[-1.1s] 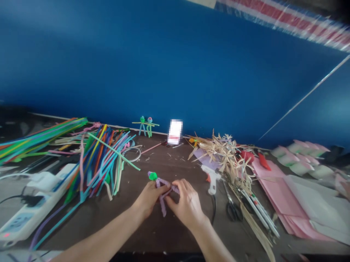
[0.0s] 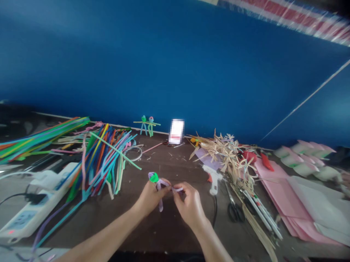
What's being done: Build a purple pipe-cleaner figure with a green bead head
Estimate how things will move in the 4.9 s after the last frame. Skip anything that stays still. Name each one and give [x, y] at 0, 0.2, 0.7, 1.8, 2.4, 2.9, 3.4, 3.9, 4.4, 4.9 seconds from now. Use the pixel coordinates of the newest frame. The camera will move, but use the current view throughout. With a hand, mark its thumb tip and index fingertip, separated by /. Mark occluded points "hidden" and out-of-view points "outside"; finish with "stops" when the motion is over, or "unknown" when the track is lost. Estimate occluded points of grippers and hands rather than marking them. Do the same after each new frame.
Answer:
right hand: [177, 191]/[173, 190] [175, 190]/[174, 197] [173, 188]/[174, 198] [174, 193]/[173, 188] [175, 187]/[177, 199] [177, 189]/[176, 199] [175, 190]/[176, 197] [176, 190]/[173, 188] [173, 192]/[173, 189] [175, 182]/[178, 194]

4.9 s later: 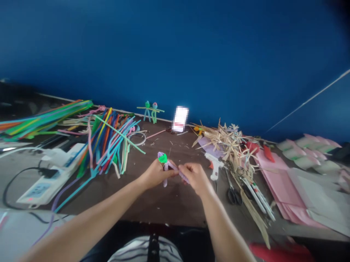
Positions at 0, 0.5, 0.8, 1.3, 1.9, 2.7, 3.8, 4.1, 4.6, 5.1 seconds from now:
left hand: [178, 172]/[177, 172] [177, 163]/[176, 165] [178, 164]/[178, 165] [177, 166]/[177, 166] [177, 165]/[177, 166] [176, 168]/[177, 170] [179, 166]/[178, 167] [179, 167]/[178, 168] [178, 169]/[177, 167] [178, 173]/[180, 171]
right hand: [179, 165]/[181, 177] [180, 168]/[180, 166] [181, 166]/[180, 169] [181, 167]/[181, 171] [183, 168]/[181, 168] [182, 172]/[177, 167] [180, 169]/[179, 177] [182, 171]/[180, 175] [183, 170]/[180, 174] [181, 172]/[179, 181]

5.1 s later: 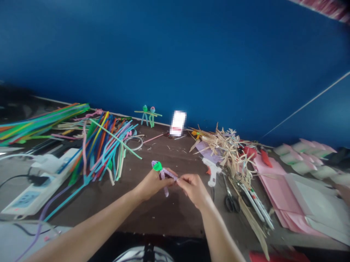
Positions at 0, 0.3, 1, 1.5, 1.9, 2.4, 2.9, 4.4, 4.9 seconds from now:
left hand: [175, 181]/[177, 178] [175, 179]/[175, 179] [173, 176]/[172, 174] [173, 176]/[173, 175] [173, 175]/[173, 173] [167, 166]/[174, 166] [168, 165]/[173, 166] [108, 138]/[108, 139] [130, 145]/[124, 145]
right hand: [177, 179]/[176, 188] [176, 178]/[177, 189] [174, 179]/[171, 186] [174, 182]/[170, 187] [174, 184]/[171, 188] [171, 182]/[171, 185] [171, 182]/[173, 179] unknown

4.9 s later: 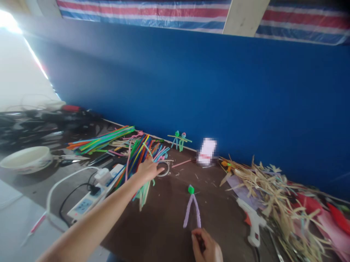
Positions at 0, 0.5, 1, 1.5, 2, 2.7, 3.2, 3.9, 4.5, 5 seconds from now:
left hand: [163, 168]/[157, 167] [154, 172]/[155, 159] [150, 156]/[150, 152] [149, 162]/[145, 162] unknown

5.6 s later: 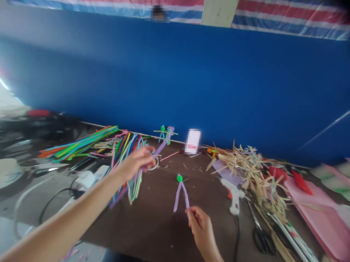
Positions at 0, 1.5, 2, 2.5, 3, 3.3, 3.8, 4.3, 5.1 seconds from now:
purple pipe-cleaner figure with green head: [181, 191] [191, 205] [193, 207] [192, 208] [194, 213] [193, 211] [195, 216] [190, 219] [192, 230]
long purple pipe cleaner: [145, 163] [212, 252] [209, 247] [209, 252] [212, 260] [211, 260] [208, 260] [207, 258] outside
left hand: [153, 159]/[154, 154] [195, 200]/[194, 203] [198, 203]/[196, 200] [197, 204]/[195, 204] [194, 208]/[196, 208] [195, 207]/[195, 207] [193, 208]/[194, 212] [196, 210]/[193, 212] [198, 220]/[196, 219]
right hand: [189, 210]/[186, 213] [196, 199]/[192, 200] [197, 201]/[193, 204] [195, 205]/[194, 207] [196, 207]/[196, 212] [196, 206]/[196, 211] [196, 206]/[196, 213] [195, 210]/[195, 217] [197, 218]/[196, 223]

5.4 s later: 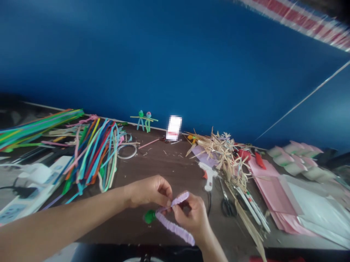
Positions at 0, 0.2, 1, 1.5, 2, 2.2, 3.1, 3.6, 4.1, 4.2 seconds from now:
purple pipe-cleaner figure with green head: [166, 215] [166, 217] [169, 220] [170, 217] [172, 206] [175, 201] [177, 202] [176, 197] stops
long purple pipe cleaner: [196, 247] [200, 255] [194, 257] [190, 249] [186, 236] [187, 230] [183, 228] [186, 226] [189, 240] hidden
left hand: [173, 207]/[172, 207] [173, 210]/[171, 209] [170, 207]/[172, 210] [171, 204]/[173, 207] [175, 195]/[175, 198] [176, 192]/[176, 194] [179, 192]/[178, 195] [174, 189]/[174, 191] [170, 186]/[172, 188] [169, 185]/[171, 186]
right hand: [175, 204]/[172, 210] [175, 207]/[173, 212] [174, 210]/[174, 211] [174, 206]/[175, 206] [173, 194]/[175, 197] [175, 190]/[176, 194] [177, 190]/[180, 197] [176, 191]/[176, 192] [173, 196]/[172, 194] [174, 198]/[173, 196]

